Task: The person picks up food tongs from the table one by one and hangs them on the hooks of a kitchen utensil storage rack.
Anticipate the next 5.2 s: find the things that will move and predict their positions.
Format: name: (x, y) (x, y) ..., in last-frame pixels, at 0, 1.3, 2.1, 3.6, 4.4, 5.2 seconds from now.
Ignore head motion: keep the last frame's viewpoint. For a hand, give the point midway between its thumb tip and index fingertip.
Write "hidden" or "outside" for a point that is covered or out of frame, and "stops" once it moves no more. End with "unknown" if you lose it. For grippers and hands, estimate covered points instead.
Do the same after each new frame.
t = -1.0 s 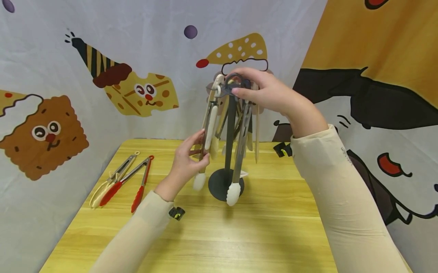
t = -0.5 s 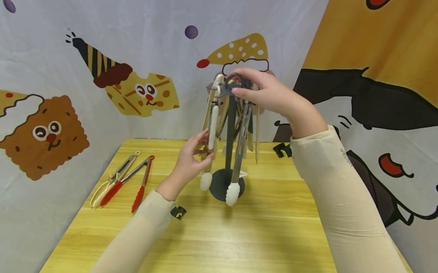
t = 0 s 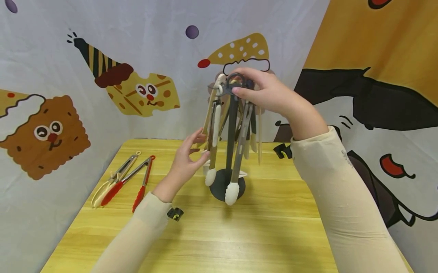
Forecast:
red silicone and steel tongs: (133, 182) (133, 182) (133, 182) (137, 179) (145, 164) (147, 158)
left hand: (207, 141) (172, 155) (151, 168) (139, 180) (144, 162) (146, 157)

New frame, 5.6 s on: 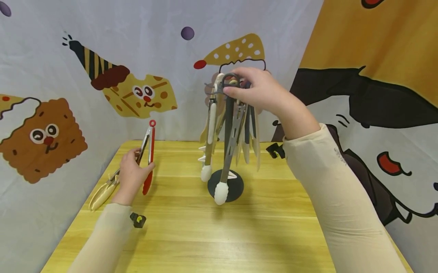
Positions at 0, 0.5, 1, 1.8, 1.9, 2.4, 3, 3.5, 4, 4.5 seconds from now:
red silicone and steel tongs: (145, 156) (149, 156) (152, 155) (157, 153) (157, 153) (160, 151) (162, 148) (167, 144) (173, 137) (181, 130)
left hand: (147, 155) (151, 155) (153, 155) (159, 153) (159, 153) (162, 153) (163, 151) (169, 148) (175, 141) (182, 135)

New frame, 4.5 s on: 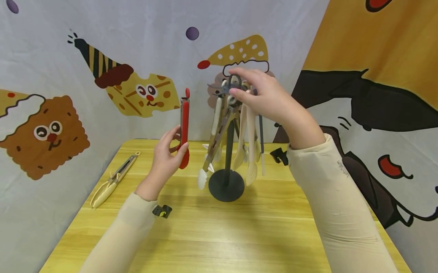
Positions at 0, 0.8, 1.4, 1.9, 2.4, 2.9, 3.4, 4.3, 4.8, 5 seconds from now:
red silicone and steel tongs: (185, 129) (194, 122) (201, 122) (206, 125) stops
left hand: (185, 134) (195, 127) (201, 128) (206, 130) (208, 132) (210, 131) (210, 130) (180, 139) (164, 146) (155, 148)

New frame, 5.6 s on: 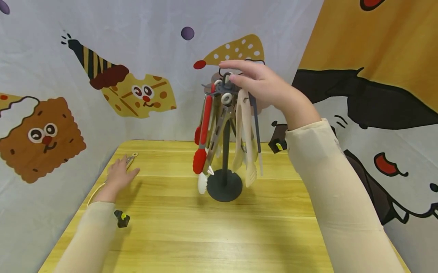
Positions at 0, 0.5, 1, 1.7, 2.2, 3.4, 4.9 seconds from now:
pale yellow and steel tongs: (111, 180) (111, 180) (115, 177) (114, 179) (114, 179) (131, 154) (166, 125)
left hand: (133, 160) (123, 170) (117, 175) (108, 184) (107, 190) (127, 164) (164, 143)

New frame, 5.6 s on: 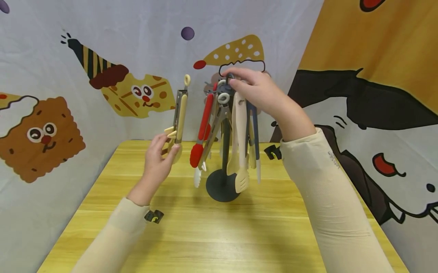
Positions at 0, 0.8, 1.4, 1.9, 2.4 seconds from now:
pale yellow and steel tongs: (179, 121) (191, 128) (195, 130) (203, 131) (205, 132)
left hand: (178, 142) (188, 148) (191, 149) (195, 149) (200, 151)

